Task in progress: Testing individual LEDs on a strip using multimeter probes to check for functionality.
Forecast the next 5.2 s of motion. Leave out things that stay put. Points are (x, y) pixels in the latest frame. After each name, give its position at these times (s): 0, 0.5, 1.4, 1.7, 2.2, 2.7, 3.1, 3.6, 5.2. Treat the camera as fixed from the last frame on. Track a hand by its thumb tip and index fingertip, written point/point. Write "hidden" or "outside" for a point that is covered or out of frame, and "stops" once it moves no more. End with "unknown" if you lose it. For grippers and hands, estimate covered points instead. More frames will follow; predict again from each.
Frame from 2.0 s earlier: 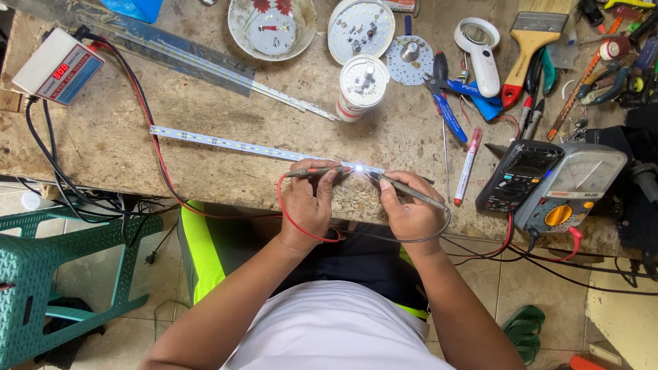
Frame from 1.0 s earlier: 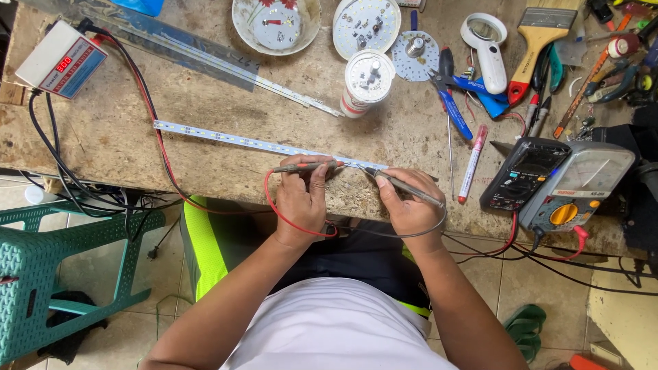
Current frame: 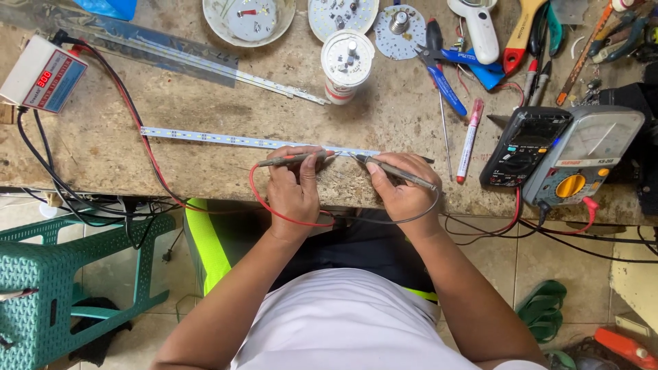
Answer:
red test probe: (296, 157) (296, 157) (298, 156) (298, 156) (321, 165) (324, 164) (335, 181) (342, 190) (314, 222)
black test probe: (397, 172) (398, 171) (398, 171) (398, 170) (429, 163) (425, 164) (422, 165) (420, 165) (462, 191)
left hand: (316, 154)/(306, 149) (314, 154)/(306, 149) (317, 153)/(307, 150) (315, 154)/(305, 150) (348, 159)/(335, 158) (347, 161)/(335, 159) (352, 175)/(338, 171) (358, 184)/(351, 181) (324, 220)/(324, 204)
right hand: (371, 162)/(376, 157) (372, 162)/(377, 157) (372, 162)/(378, 158) (376, 161)/(380, 157) (401, 154)/(398, 155) (396, 157)/(394, 156) (394, 157)/(394, 157) (391, 158)/(391, 156) (450, 186)/(446, 177)

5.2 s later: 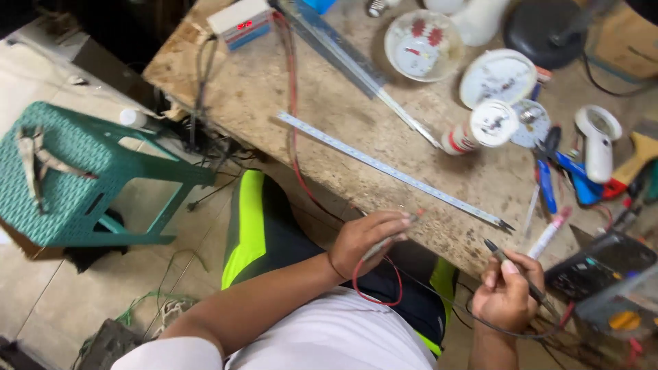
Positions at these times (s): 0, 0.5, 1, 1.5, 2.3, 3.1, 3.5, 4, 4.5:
red test probe: (389, 236) (380, 233) (319, 211) (336, 227) (382, 233) (389, 226) (377, 217) (386, 209) (389, 210)
black test probe: (519, 275) (508, 258) hidden hidden (523, 250) (507, 237) (502, 237) (497, 220) (487, 216)
white LED strip with black connector: (392, 171) (388, 169) hidden hidden (385, 142) stops
left hand: (396, 239)/(407, 226) (386, 235)/(393, 223) (327, 208)/(324, 194) (347, 220)/(343, 207) (396, 227)/(391, 219) (404, 223)/(400, 215) (392, 211)/(389, 205) (401, 208)/(400, 201) (404, 207)/(403, 200)
right hand: (510, 266)/(508, 257) (490, 238)/(511, 238) unknown

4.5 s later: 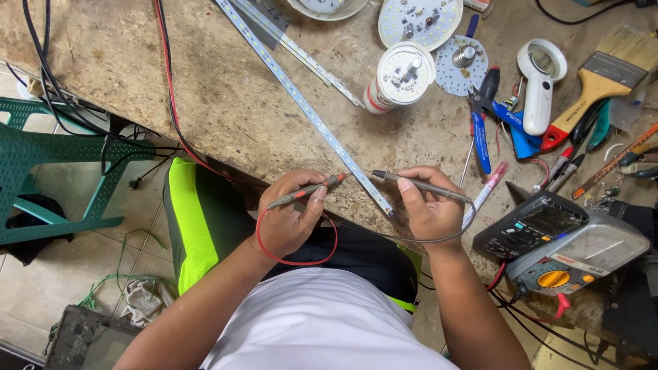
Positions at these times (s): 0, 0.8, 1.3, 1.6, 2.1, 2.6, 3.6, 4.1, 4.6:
red test probe: (306, 191) (313, 192) (313, 194) (309, 192) (307, 187) (314, 176) (317, 170) (322, 168) (324, 167)
black test probe: (421, 186) (418, 185) (424, 188) (423, 188) (421, 205) (419, 213) (389, 203) (391, 199) (391, 197)
white LED strip with black connector: (302, 104) (302, 104) (302, 104) (302, 104) (296, 108) (288, 100) stops
left hand: (323, 187)/(322, 179) (329, 189)/(328, 183) (328, 191)/(328, 182) (324, 189)/(323, 181) (323, 181)/(321, 175) (330, 175)/(327, 164) (334, 167)/(331, 160) (338, 166)/(335, 158) (338, 165)/(336, 158)
right hand: (403, 178)/(401, 174) (399, 177)/(397, 175) (401, 179)/(399, 174) (404, 180)/(403, 175) (393, 198)/(401, 188) (397, 210)/(401, 197) (381, 194)/(389, 186) (384, 187)/(389, 182) (384, 184)/(390, 180)

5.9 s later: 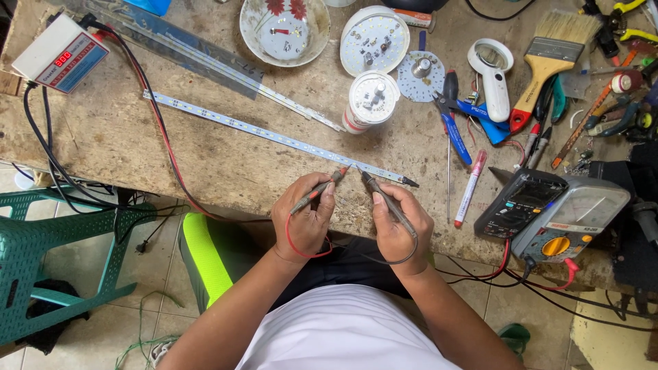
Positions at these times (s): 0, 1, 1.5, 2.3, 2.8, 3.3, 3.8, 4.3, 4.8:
red test probe: (319, 190) (319, 188) (318, 190) (318, 189) (318, 189) (306, 188) (310, 186) stops
left hand: (331, 185)/(328, 179) (331, 183)/(329, 178) (331, 184)/(328, 179) (331, 185)/(328, 179) (329, 183)/(326, 178) (317, 181)/(315, 176) stops
right hand: (380, 194)/(384, 189) (381, 193)/(383, 187) (380, 194)/(383, 188) (379, 195)/(383, 189) (381, 195)/(384, 189) (371, 191)/(375, 185) stops

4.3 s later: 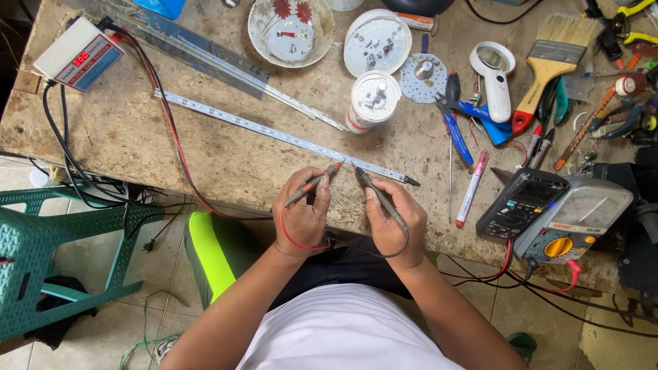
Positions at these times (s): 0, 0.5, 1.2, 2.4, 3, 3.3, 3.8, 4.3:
red test probe: (314, 183) (314, 183) (314, 183) (320, 190) (325, 191) (327, 192) (330, 196) (331, 196)
black test probe: (382, 198) (382, 198) (383, 199) (413, 209) (401, 204) (396, 203) stops
left hand: (324, 178)/(320, 173) (324, 178)/(321, 173) (325, 179)/(322, 174) (335, 185)/(331, 178) (338, 185)/(335, 179) (339, 186)/(337, 181) (343, 190)/(342, 184) (342, 191)/(341, 185)
right hand: (371, 189)/(375, 182) (372, 189)/(374, 182) (371, 189)/(375, 183) (404, 198)/(406, 196) (391, 194)/(395, 190) (386, 192)/(391, 187) stops

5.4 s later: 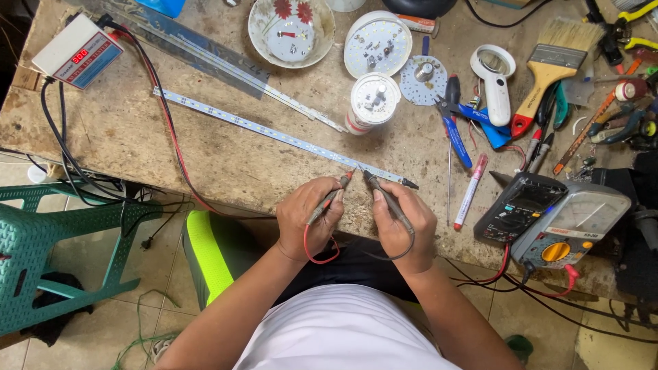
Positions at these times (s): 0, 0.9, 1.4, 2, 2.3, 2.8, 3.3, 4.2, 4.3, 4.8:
red test probe: (330, 197) (331, 200) (329, 197) (318, 197) (235, 185) (138, 177) (166, 181) (190, 168) (187, 173) (194, 171)
black test probe: (389, 201) (389, 192) (459, 232) (457, 222) (437, 207) (463, 196) (411, 222) (360, 222) (344, 216) (351, 212)
white LED strip with black connector: (284, 138) (284, 138) (284, 138) (284, 138) (286, 139) (312, 148) stops
left hand: (343, 193)/(341, 184) (345, 194)/(340, 187) (342, 194)/(342, 187) (327, 188)/(324, 184) (253, 174)/(252, 171) (145, 167)/(149, 165) (176, 174)/(175, 167) (204, 161)/(210, 156) (195, 160)/(202, 157) (200, 164)/(206, 159)
right hand: (379, 191)/(382, 183) (376, 188)/(375, 182) (445, 218)/(450, 212) (444, 210)/(444, 202) (417, 197)/(425, 199) (446, 188)/(443, 194) (405, 213)/(402, 195) (342, 206)/(346, 199) (328, 203)/(331, 198) (331, 201)/(333, 194)

